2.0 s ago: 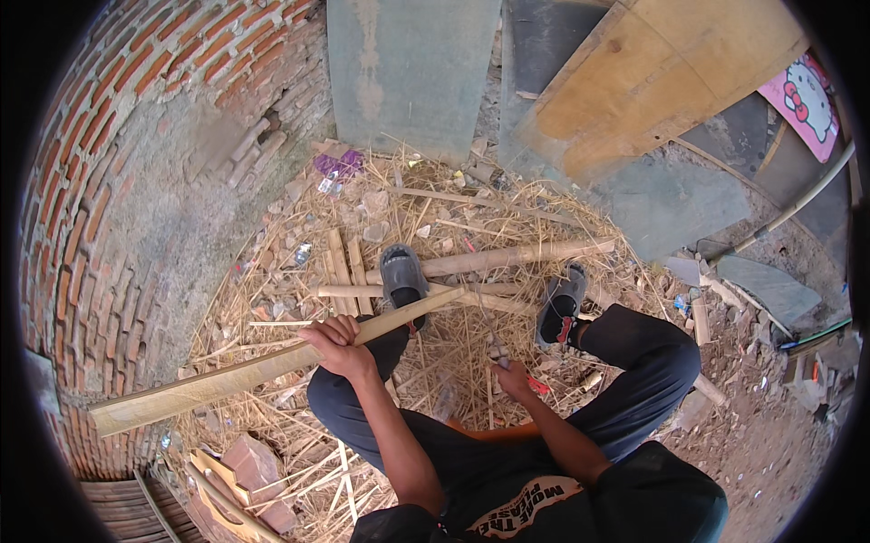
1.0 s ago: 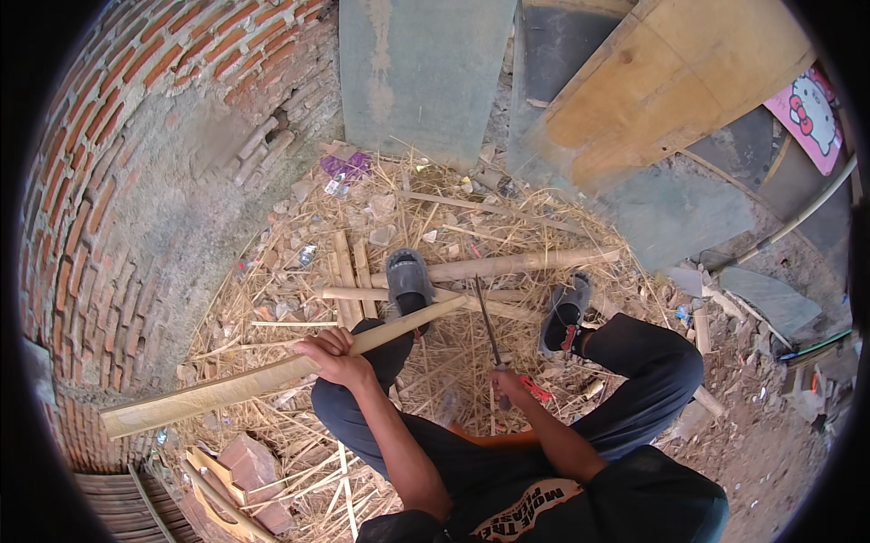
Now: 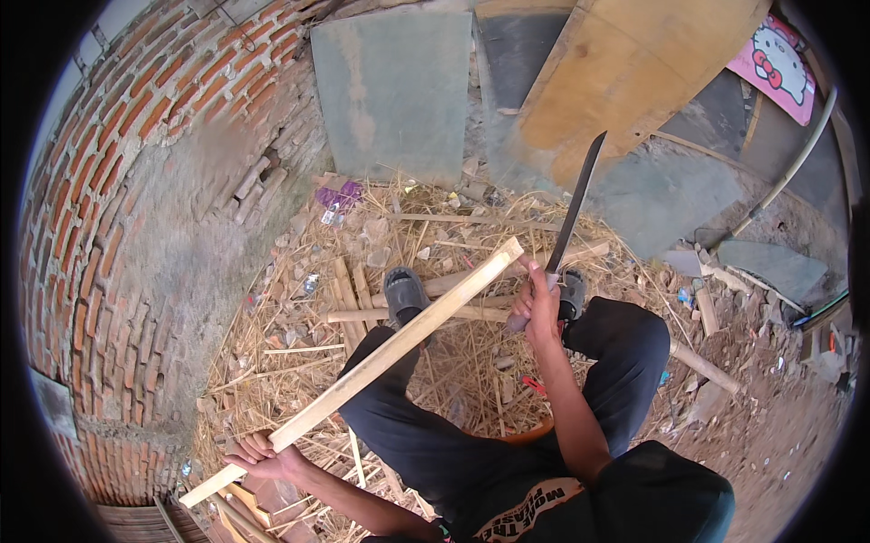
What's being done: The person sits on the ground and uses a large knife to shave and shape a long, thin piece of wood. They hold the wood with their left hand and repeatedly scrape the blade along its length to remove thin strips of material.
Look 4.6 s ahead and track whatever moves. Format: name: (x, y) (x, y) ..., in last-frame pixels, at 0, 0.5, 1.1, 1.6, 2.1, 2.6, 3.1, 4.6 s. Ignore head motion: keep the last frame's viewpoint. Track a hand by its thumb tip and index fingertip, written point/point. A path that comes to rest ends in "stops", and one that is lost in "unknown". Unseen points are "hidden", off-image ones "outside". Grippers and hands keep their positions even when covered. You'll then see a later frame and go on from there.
long flat bamboo strip: (381, 360) (413, 364) (437, 363) (484, 325) (536, 308) (474, 271) (333, 284) (406, 234)
machete with grey handle: (565, 231) (613, 227) (634, 226) (731, 201) (768, 221) (765, 211) (689, 203) (497, 235)
left hand: (222, 457)/(252, 462) (239, 438)/(265, 449) (251, 426)/(267, 421) (355, 402)/(326, 373) (361, 343)/(355, 301) (296, 310)/(293, 305) (297, 264)/(297, 269) (347, 95)/(412, 149)
right hand: (533, 263)/(520, 268) (566, 259)/(552, 252) (604, 270)/(589, 253) (719, 256)/(711, 234) (746, 280)/(744, 254) (743, 217)/(727, 199) (703, 229)/(678, 241) (512, 288)/(489, 311)

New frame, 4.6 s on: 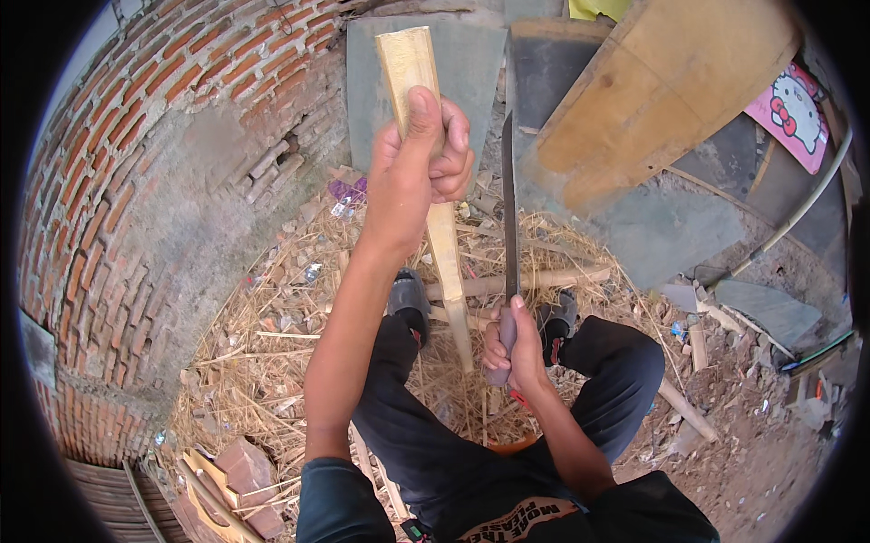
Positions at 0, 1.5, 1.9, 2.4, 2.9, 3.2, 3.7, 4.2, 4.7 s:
long flat bamboo strip: (440, 224) (409, 240) (412, 240) (407, 244) (412, 247) stops
machete with grey handle: (511, 244) (459, 277) (487, 257) (537, 238) (496, 249) (455, 300) (515, 243) (516, 238) (504, 236)
left hand: (409, 86)/(455, 148) (335, 135)/(396, 183) (342, 131)/(406, 183) (330, 139)/(397, 186) (334, 140)/(406, 190) (328, 145)/(404, 193) (335, 143)/(411, 193) (322, 140)/(409, 190) (323, 143)/(414, 190)
right hand: (519, 297)/(493, 317) (486, 314)/(467, 357) (495, 311)/(471, 355) (547, 303)/(502, 346) (473, 335)/(487, 351) (445, 367)/(458, 369) (477, 363)/(495, 364) (469, 363)/(488, 362) (463, 360)/(484, 357)

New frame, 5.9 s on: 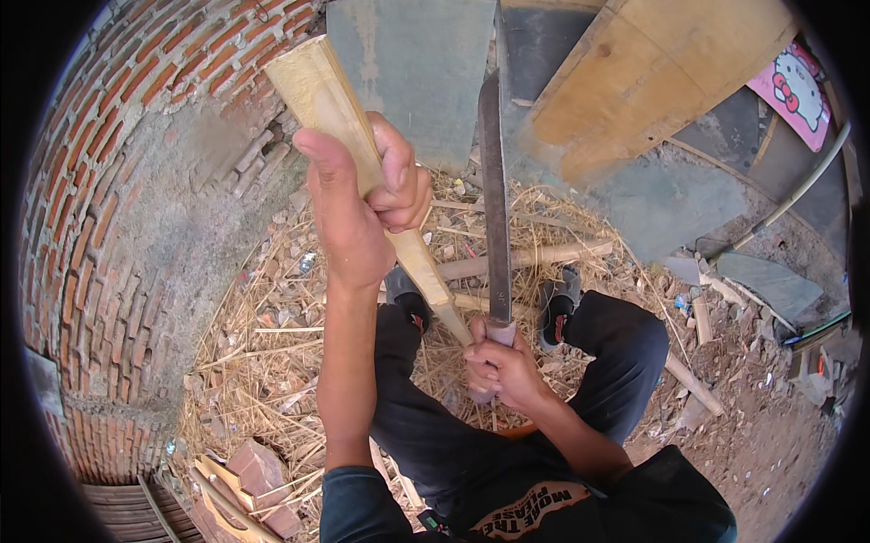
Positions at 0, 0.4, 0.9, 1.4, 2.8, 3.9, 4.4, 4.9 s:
long flat bamboo strip: (406, 244) (411, 243) (404, 235) (415, 195) (389, 219) (365, 217) (384, 218) (388, 217)
machete with grey handle: (498, 238) (455, 271) (460, 309) (503, 239) (465, 253) (493, 231) (455, 258) (458, 278)
left hand: (286, 142)/(387, 182) (284, 143)/(385, 183) (294, 120)/(386, 157) outside (237, 71)/(331, 43) (207, 94)/(284, 66) (227, 81)/(316, 53) (226, 81)/(322, 49)
right hand: (469, 352)/(480, 347) (451, 364)/(461, 358) (480, 370)/(489, 371) (521, 314)/(527, 315) (501, 304)/(481, 351) (524, 295)/(494, 339) (483, 309)/(469, 349) (479, 320)/(467, 352)

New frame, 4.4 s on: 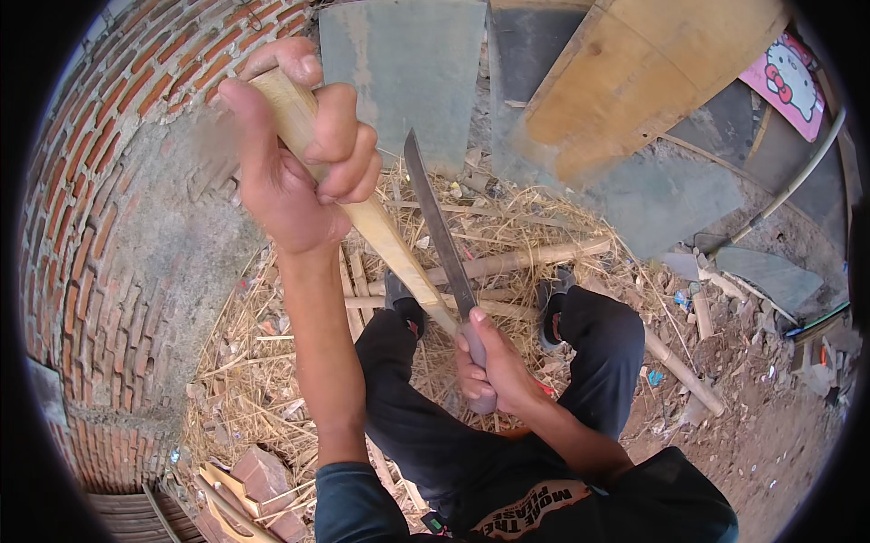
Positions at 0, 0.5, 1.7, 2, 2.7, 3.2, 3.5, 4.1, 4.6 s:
machete with grey handle: (450, 261) (454, 281) (466, 237) (442, 265) (430, 268) (429, 275) (416, 262) (450, 313) (450, 318)
left hand: (218, 96)/(302, 66) (217, 97)/(307, 63) (215, 91)/(315, 53) (222, 94)/(321, 53) (210, 105)/(302, 62) (196, 122)/(285, 73) (196, 121)/(287, 71) (185, 133)/(272, 80) (184, 141)/(266, 66)
right hand: (479, 310)/(466, 350) (476, 321)/(465, 353) (493, 301)/(477, 342) (467, 318)/(462, 353) (450, 325)/(452, 356) (450, 336)/(460, 361) (438, 332)/(446, 350) (461, 365)/(468, 369) (459, 366)/(466, 367)

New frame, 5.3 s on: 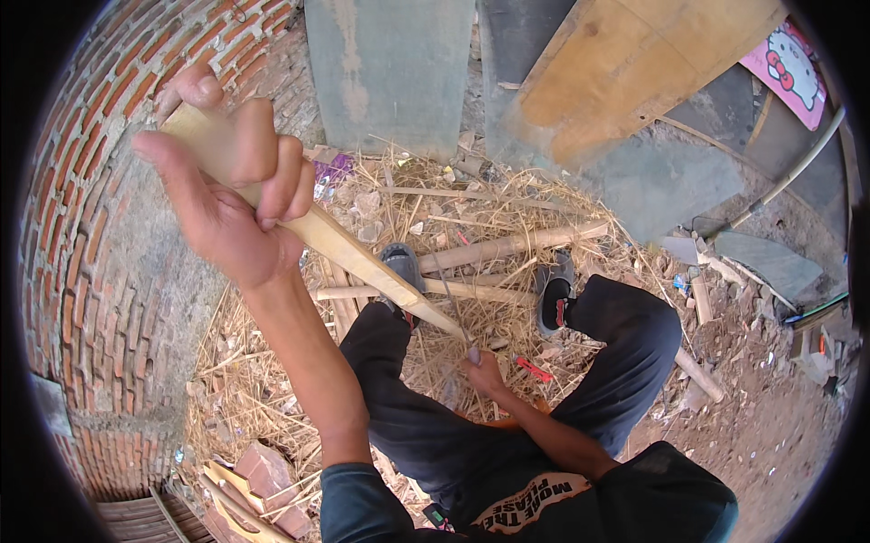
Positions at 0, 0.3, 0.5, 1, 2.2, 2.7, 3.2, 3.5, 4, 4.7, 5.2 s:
long flat bamboo strip: (324, 233) (332, 230) (326, 240) (320, 250) (239, 338) (352, 238) (384, 201) (377, 208) (384, 215) (375, 216) (381, 220)
machete with grey handle: (453, 305) (443, 296) (480, 342) (485, 339) (477, 303) (493, 259) (445, 243) (470, 220) (459, 218) (504, 218) (476, 203)
left hand: (136, 157)/(205, 86) (142, 147)/(216, 77) (130, 171)/(201, 81) (209, 226)/(304, 131) unknown
right hand: (462, 362)/(466, 366) (463, 363)/(469, 366) (482, 380)/(488, 383) (482, 377)/(487, 377) (490, 354)/(496, 356) (513, 299)/(495, 331) (474, 294)/(458, 339) (499, 283)/(474, 330) (486, 275)/(467, 324) (513, 291)/(481, 329) (492, 278)/(470, 324)

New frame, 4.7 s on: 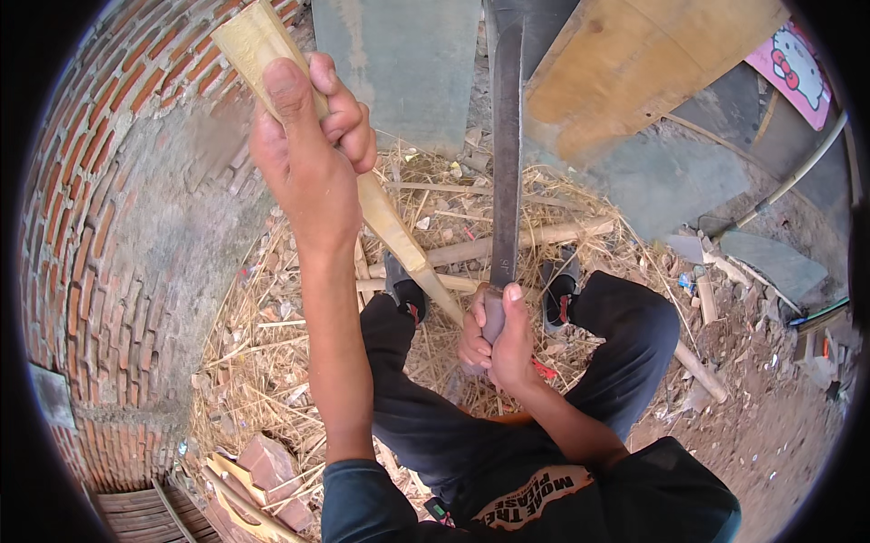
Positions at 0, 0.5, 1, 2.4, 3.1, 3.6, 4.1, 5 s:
long flat bamboo strip: (375, 204) (381, 207) (355, 213) (353, 222) (338, 203) (326, 189) (415, 186) (387, 195)
machete with grey handle: (506, 210) (477, 196) (432, 215) (451, 306) (477, 332) (506, 256) (513, 208) (499, 223)
left hand: (272, 59)/(335, 84) (286, 61)/(346, 86) (245, 87)/(301, 108) (223, 109)/(283, 125) unknown
right hand: (514, 283)/(482, 320) (493, 269)/(471, 315) (458, 277)/(448, 320) (464, 367)/(469, 370) (481, 368)/(484, 372) (515, 291)/(498, 313) (531, 267)/(500, 311) (522, 268)/(497, 311)

